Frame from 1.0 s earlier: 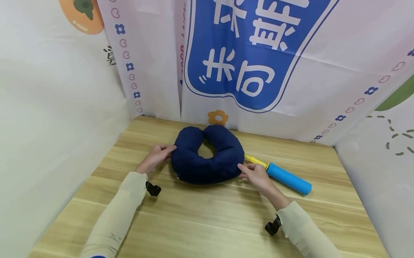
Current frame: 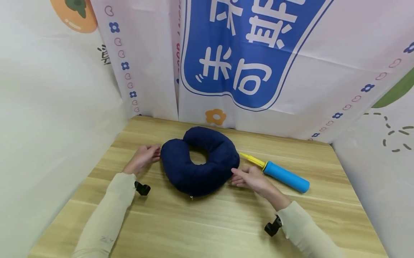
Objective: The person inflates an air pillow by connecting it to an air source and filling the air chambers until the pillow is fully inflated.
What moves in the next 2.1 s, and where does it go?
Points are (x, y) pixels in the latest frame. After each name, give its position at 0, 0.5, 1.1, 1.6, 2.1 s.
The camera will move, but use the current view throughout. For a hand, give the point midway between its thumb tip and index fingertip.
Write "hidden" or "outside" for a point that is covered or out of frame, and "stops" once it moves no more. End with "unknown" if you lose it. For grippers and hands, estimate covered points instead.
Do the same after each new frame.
left hand: (156, 147) (156, 164) (160, 161) (169, 177) (155, 160)
right hand: (226, 171) (227, 158) (231, 176) (234, 167) (239, 178)

